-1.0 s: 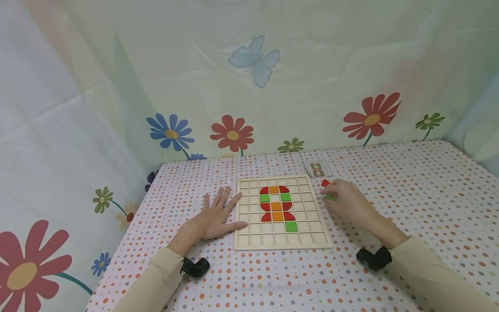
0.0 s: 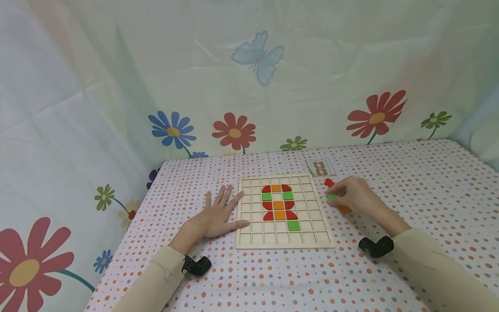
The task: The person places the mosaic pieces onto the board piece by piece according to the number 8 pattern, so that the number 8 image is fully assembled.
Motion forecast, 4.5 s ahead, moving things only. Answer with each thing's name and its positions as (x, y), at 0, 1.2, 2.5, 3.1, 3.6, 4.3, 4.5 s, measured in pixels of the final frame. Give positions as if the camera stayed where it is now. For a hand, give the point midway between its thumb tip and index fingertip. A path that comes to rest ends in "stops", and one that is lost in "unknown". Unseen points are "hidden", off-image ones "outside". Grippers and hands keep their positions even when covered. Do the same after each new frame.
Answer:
green square tile: (332, 198) (268, 226) stops
right hand: (340, 200) (276, 224) (276, 225) (285, 226) (340, 214) (358, 210) (358, 209)

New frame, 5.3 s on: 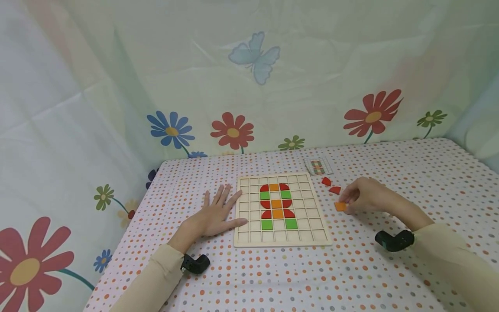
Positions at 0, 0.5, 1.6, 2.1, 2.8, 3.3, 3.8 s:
orange square tile: (341, 206) (329, 210) (309, 210) (279, 233) stops
right hand: (355, 208) (339, 211) (315, 212) (285, 231) (286, 236) (289, 240) (308, 229)

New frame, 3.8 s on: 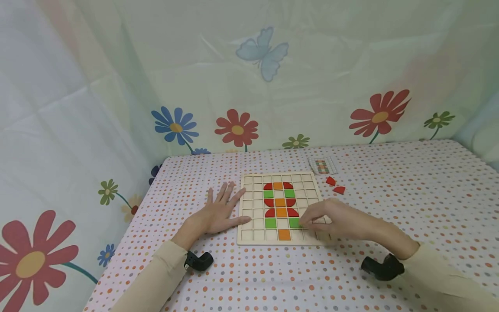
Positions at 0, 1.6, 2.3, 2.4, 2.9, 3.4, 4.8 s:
red quarter-circle tile: (339, 190) hidden (335, 196) (331, 199) (305, 225) (296, 234) (295, 235)

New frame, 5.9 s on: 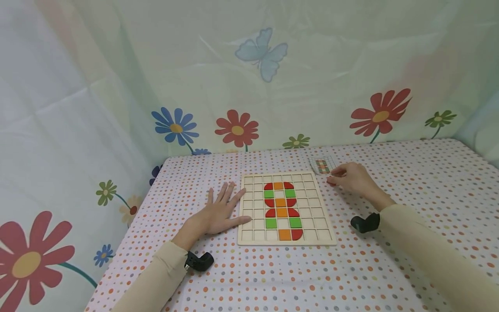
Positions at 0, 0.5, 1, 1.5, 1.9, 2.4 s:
red quarter-circle tile: (331, 181) (332, 178) (320, 186) (284, 229) (275, 225) (271, 234)
right hand: (341, 177) (341, 180) (325, 189) (290, 235) (279, 230) (275, 233)

